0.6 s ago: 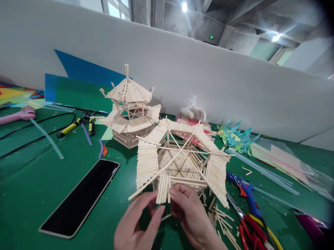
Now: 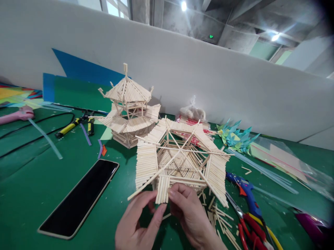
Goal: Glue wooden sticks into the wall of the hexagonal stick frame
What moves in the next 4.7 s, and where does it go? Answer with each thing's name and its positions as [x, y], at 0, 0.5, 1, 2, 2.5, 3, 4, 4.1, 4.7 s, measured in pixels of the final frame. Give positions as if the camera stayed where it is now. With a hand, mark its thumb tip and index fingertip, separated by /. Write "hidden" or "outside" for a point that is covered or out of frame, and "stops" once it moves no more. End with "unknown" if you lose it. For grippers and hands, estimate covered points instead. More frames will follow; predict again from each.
right hand: [169, 190]/[173, 202] [169, 190]/[172, 202] [168, 189]/[171, 201] [182, 208]/[181, 200] [173, 201]/[175, 173] [172, 202]/[174, 175] [172, 201]/[174, 176] stops

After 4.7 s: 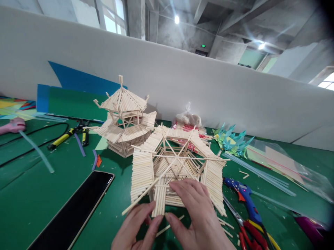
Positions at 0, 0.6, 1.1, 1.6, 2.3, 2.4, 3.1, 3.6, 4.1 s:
right hand: [172, 214]/[169, 188] [172, 215]/[170, 188] [172, 213]/[170, 187] [162, 221]/[167, 186] [160, 217]/[165, 186] stops

